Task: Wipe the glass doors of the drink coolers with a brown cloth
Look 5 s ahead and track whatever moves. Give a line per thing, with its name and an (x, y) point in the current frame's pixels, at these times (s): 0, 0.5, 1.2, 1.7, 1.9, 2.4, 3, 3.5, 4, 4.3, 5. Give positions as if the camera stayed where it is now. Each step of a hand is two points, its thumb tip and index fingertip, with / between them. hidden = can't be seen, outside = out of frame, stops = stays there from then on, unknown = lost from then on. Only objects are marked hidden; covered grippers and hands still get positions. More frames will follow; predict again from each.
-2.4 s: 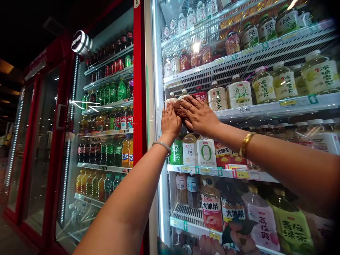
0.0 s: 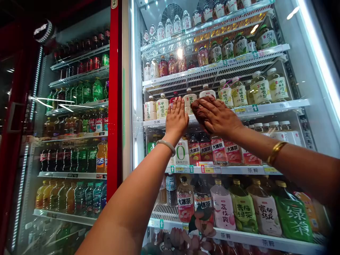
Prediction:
brown cloth: (202, 112) (199, 115) (213, 114) (205, 116) (205, 100) (209, 101) (210, 98) (209, 100) (212, 107) (195, 104) (234, 101)
left hand: (186, 113)/(184, 100) (187, 112)/(185, 99) (188, 113)/(185, 99) (187, 114)/(185, 99) (186, 114)/(186, 99) (187, 114)/(185, 99) (186, 114)/(184, 100) (186, 114)/(185, 100) (186, 114)/(185, 100) (186, 114)/(185, 100) (218, 98)/(214, 84)
right hand: (204, 120)/(198, 104) (202, 124)/(196, 107) (214, 123)/(207, 105) (206, 122)/(200, 109) (202, 107)/(199, 92) (206, 109)/(202, 97) (204, 106)/(203, 96) (205, 109)/(202, 99) (210, 116)/(204, 107) (194, 113)/(192, 102) (231, 104)/(223, 98)

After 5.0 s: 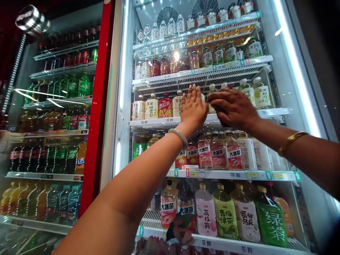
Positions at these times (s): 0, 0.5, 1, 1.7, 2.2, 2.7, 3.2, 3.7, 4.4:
brown cloth: (219, 105) (233, 106) (237, 107) (232, 86) (242, 86) (239, 89) (234, 94) (248, 96) (278, 109)
left hand: (204, 101)/(201, 87) (213, 102)/(213, 87) (214, 102)/(213, 87) (214, 103)/(213, 88) (213, 103)/(213, 88) (213, 103)/(212, 88) (217, 108)/(219, 92) (220, 108)/(225, 91) (251, 117)/(259, 98)
right hand: (216, 108)/(209, 101) (232, 112)/(224, 105) (230, 107)/(223, 100) (228, 90)/(226, 83) (236, 90)/(235, 83) (232, 93)/(231, 84) (228, 96)/(229, 88) (241, 101)/(242, 90) (265, 121)/(259, 106)

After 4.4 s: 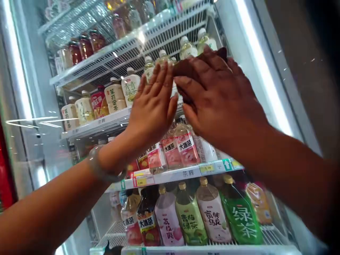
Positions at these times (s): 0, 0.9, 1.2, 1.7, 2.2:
brown cloth: (197, 74) (221, 90) (222, 22) outside outside
left hand: (173, 98)/(176, 63) (187, 112)/(186, 84) (181, 59)/(176, 31) (173, 31)/outside (171, 19)/(174, 4)
right hand: (183, 101)/(173, 77) (201, 109)/(181, 96) (206, 50)/(185, 34) (185, 16)/(177, 6) (205, 6)/outside

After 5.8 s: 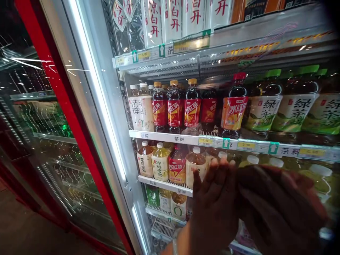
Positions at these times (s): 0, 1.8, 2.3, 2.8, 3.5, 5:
brown cloth: hidden hidden (169, 168) (162, 166) (159, 142) (112, 116)
left hand: (227, 195)/(232, 169) (175, 159)/(176, 153) (140, 158)/(137, 141) (139, 160)/(139, 144) (132, 154)/(124, 138) (118, 157)/(115, 113)

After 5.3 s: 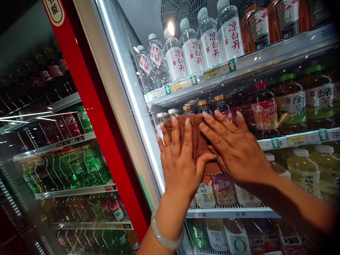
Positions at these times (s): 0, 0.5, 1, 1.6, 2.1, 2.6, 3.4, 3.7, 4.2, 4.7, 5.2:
brown cloth: (194, 142) (205, 138) (189, 135) (193, 124) (220, 115) (230, 109) (229, 97) (268, 138) (269, 132) (295, 114) (322, 111)
left hand: (209, 150)/(188, 122) (214, 146)/(206, 116) (198, 146)/(195, 117) (205, 136)/(198, 106) (231, 133)/(231, 98) (239, 129)/(247, 91) (236, 118)/(241, 77) (268, 154)/(291, 119) (263, 148)/(291, 114) (280, 133)/(325, 88) (296, 128)/outside
right hand: (214, 146)/(205, 125) (224, 138)/(218, 115) (223, 138)/(215, 114) (234, 135)/(215, 123) (256, 117)/(244, 95) (262, 115)/(250, 91) (276, 111)/(260, 92) (275, 110)/(260, 90) (269, 113)/(258, 91) (305, 101)/(295, 76) (323, 94)/(314, 68)

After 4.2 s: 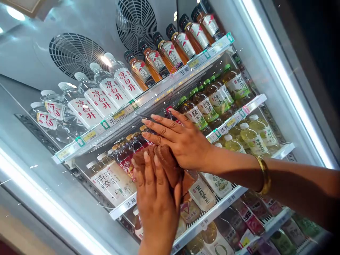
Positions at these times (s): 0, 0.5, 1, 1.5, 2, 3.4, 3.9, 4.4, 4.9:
brown cloth: (162, 168) (170, 148) (184, 141) (189, 128) (176, 109) (210, 82) (213, 56) (219, 40) (251, 46)
left hand: (175, 174)/(156, 158) (177, 159)/(164, 135) (185, 150)/(182, 121) (192, 141)/(189, 110) (186, 124)/(173, 90) (214, 102)/(219, 59) (223, 80)/(222, 33) (232, 64)/(228, 23) (261, 60)/(258, 23)
right hand: (163, 146)/(143, 135) (179, 131)/(161, 119) (188, 122)/(170, 110) (193, 119)/(176, 111) (208, 102)/(194, 86) (229, 78)/(216, 62) (241, 65)/(229, 50) (253, 57)/(241, 43) (269, 45)/(260, 28)

